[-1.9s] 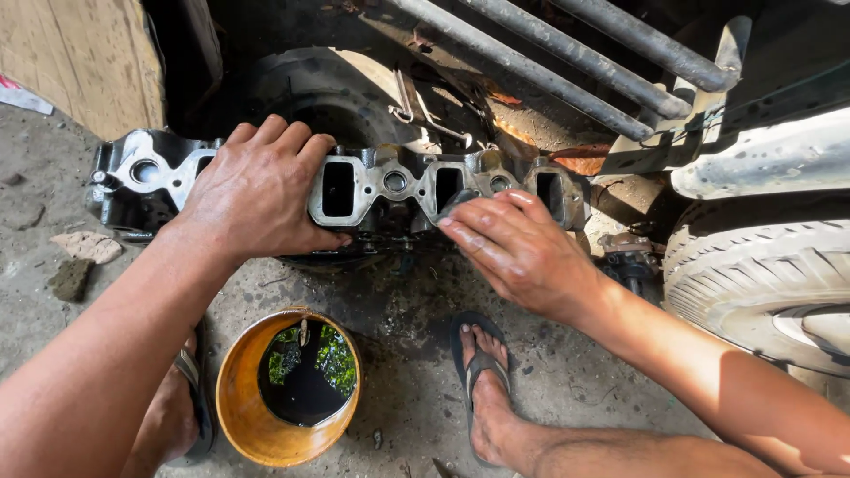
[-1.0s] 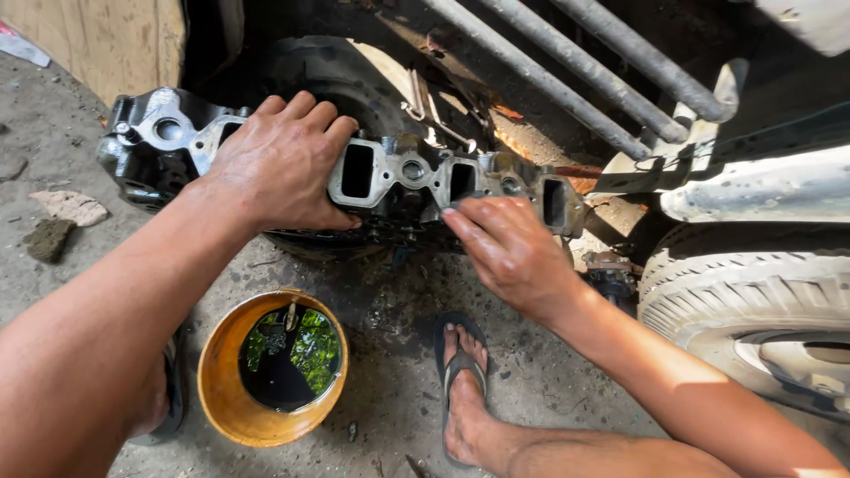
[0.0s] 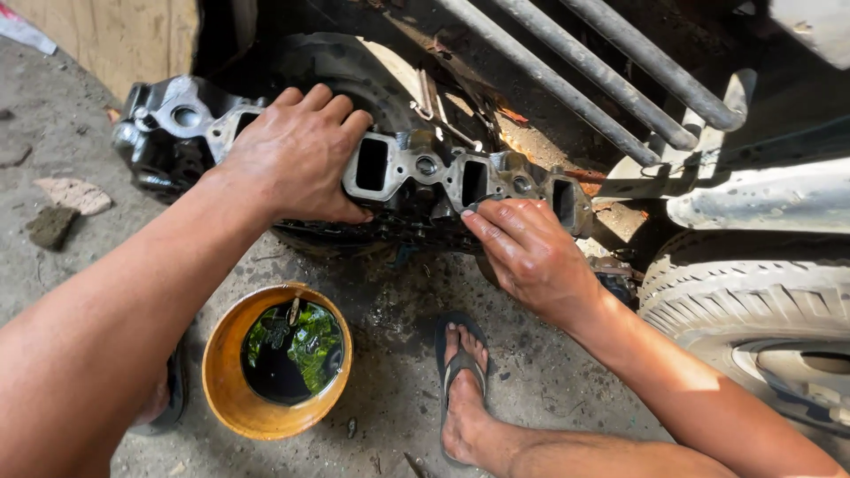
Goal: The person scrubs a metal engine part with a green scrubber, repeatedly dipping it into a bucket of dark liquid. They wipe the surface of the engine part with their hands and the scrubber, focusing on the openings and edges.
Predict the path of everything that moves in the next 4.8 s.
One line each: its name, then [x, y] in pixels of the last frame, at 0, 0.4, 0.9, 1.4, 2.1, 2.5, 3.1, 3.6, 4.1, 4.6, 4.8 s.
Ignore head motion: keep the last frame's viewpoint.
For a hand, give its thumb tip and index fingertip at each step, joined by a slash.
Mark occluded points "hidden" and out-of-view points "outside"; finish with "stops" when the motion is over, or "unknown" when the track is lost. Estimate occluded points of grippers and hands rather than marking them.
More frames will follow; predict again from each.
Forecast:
small dark scrubbing pad: [479, 206] [472, 200] hidden hidden hidden hidden [519, 196] [527, 176] [524, 172] [518, 178] hidden
right hand: [480, 235]/[467, 215] [482, 225]/[461, 207] [476, 218]/[457, 201] [481, 205]/[460, 186] [479, 200]/[464, 184] [492, 204]/[460, 184] [532, 234]/[504, 213] [526, 211]/[508, 195] [542, 204]/[507, 191] [529, 206]/[500, 201] [547, 203]/[510, 191]

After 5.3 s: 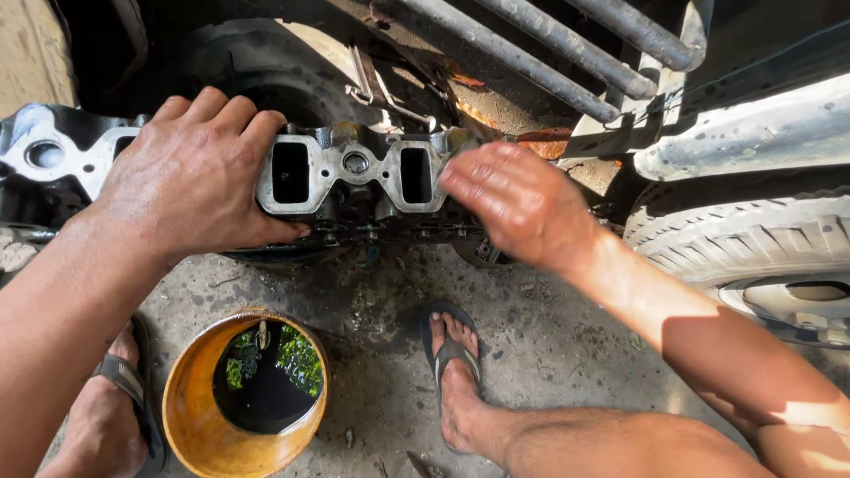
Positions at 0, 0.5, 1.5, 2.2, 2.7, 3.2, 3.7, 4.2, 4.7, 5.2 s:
small dark scrubbing pad: hidden hidden hidden [451, 159] [456, 165] [457, 165] [458, 166] [454, 176] [437, 173] [457, 139]
right hand: [480, 183]/[442, 181] [479, 183]/[448, 179] [492, 174]/[443, 173] [483, 193]/[438, 198] [484, 192]/[444, 196] [484, 189]/[444, 195] [483, 194]/[445, 199] [476, 222]/[438, 216] [467, 211]/[429, 196] [412, 263]/[424, 160]

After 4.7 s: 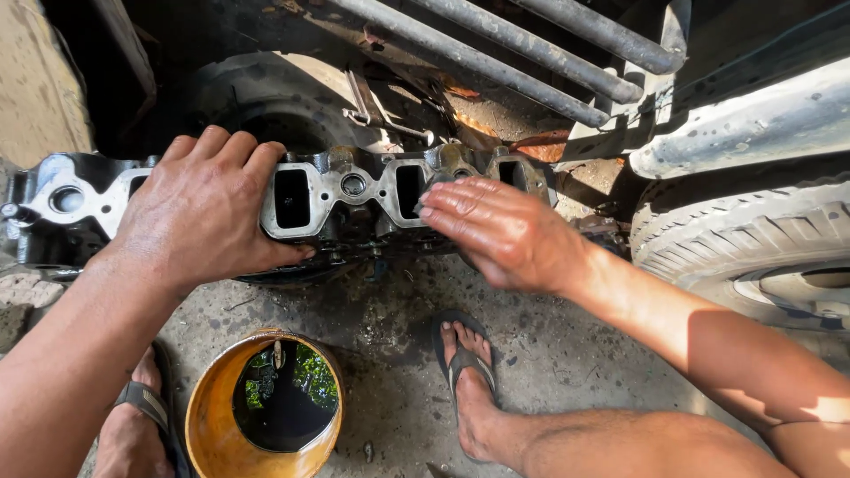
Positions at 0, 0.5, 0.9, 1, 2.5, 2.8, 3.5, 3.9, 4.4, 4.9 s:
small dark scrubbing pad: [430, 195] [447, 161] [447, 177] [443, 167] hidden hidden hidden [434, 167] stops
left hand: [306, 258]/[278, 151] [306, 260]/[275, 156] [306, 258]/[273, 158] [308, 259]/[276, 162] [337, 251]/[302, 168] [328, 240]/[293, 148] [330, 173]/[309, 168] [323, 173]/[308, 170] [337, 190]/[308, 166] [318, 171]/[310, 154]
right hand: [462, 229]/[424, 217] [412, 284]/[416, 184] [413, 295]/[429, 190] [417, 287]/[432, 182] [436, 241]/[443, 160] [423, 235]/[429, 160] [421, 236]/[435, 170] [416, 246]/[438, 175] [415, 255]/[437, 181] [388, 273]/[423, 185]

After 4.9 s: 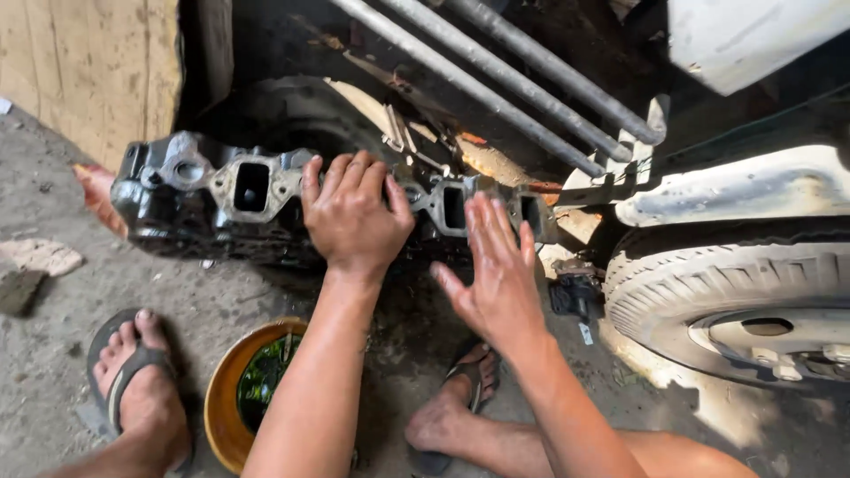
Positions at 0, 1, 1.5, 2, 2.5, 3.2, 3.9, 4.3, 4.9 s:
small dark scrubbing pad: [481, 191] [491, 186] [493, 207] [486, 185] [489, 199] hidden hidden [496, 199] hidden
right hand: [431, 273]/[469, 205] [441, 271]/[476, 195] [446, 296]/[477, 216] [450, 266]/[473, 190] [441, 286]/[474, 209] [432, 296]/[466, 215] [439, 271]/[485, 202] [431, 281]/[479, 205] [434, 265]/[480, 194]

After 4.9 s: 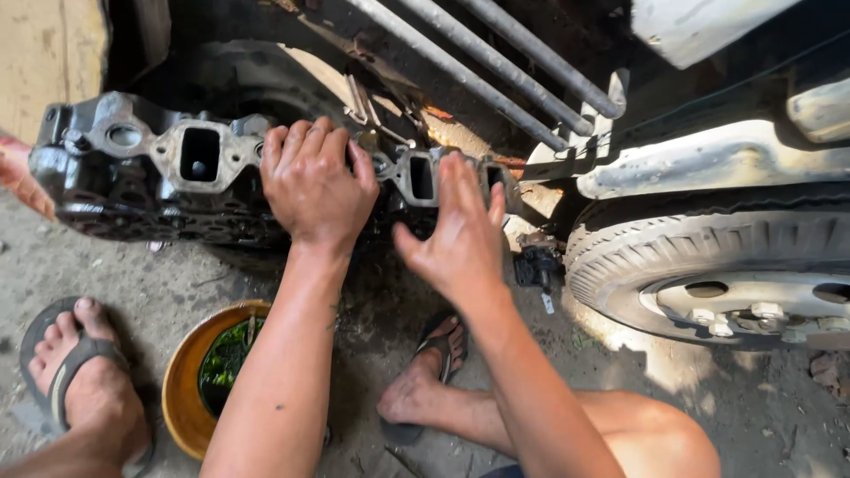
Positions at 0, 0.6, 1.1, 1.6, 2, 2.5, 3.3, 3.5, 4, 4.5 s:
small dark scrubbing pad: hidden hidden [457, 157] [466, 161] [459, 155] [462, 184] [461, 183] [458, 155] hidden hidden
right hand: [397, 237]/[443, 165] [395, 256]/[438, 175] [401, 240]/[442, 164] [416, 243]/[447, 166] [411, 231]/[438, 154] [413, 270]/[443, 189] [407, 267]/[444, 189] [402, 236]/[439, 158] [414, 237]/[442, 163] [407, 231]/[439, 160]

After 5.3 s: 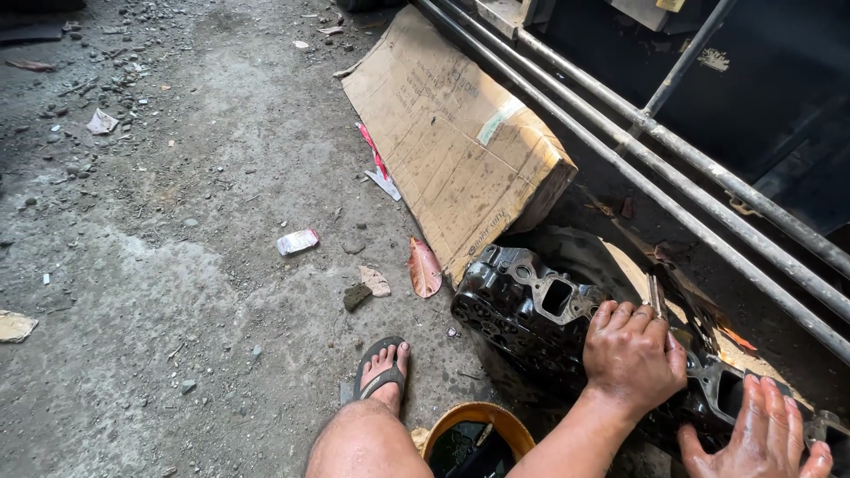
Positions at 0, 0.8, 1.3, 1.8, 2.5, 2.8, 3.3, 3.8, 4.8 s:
left hand: [674, 340]/[663, 335] [672, 342]/[661, 337] [682, 336]/[660, 314] [684, 339]/[666, 321] [681, 339]/[665, 326] stops
right hand: [688, 416]/[756, 377] [682, 419]/[755, 377] [686, 425]/[745, 371] [707, 433]/[748, 378] [762, 397]/[758, 389] [754, 390]/[752, 382] [737, 382]/[722, 374] [747, 381]/[735, 371] [726, 382]/[711, 365]

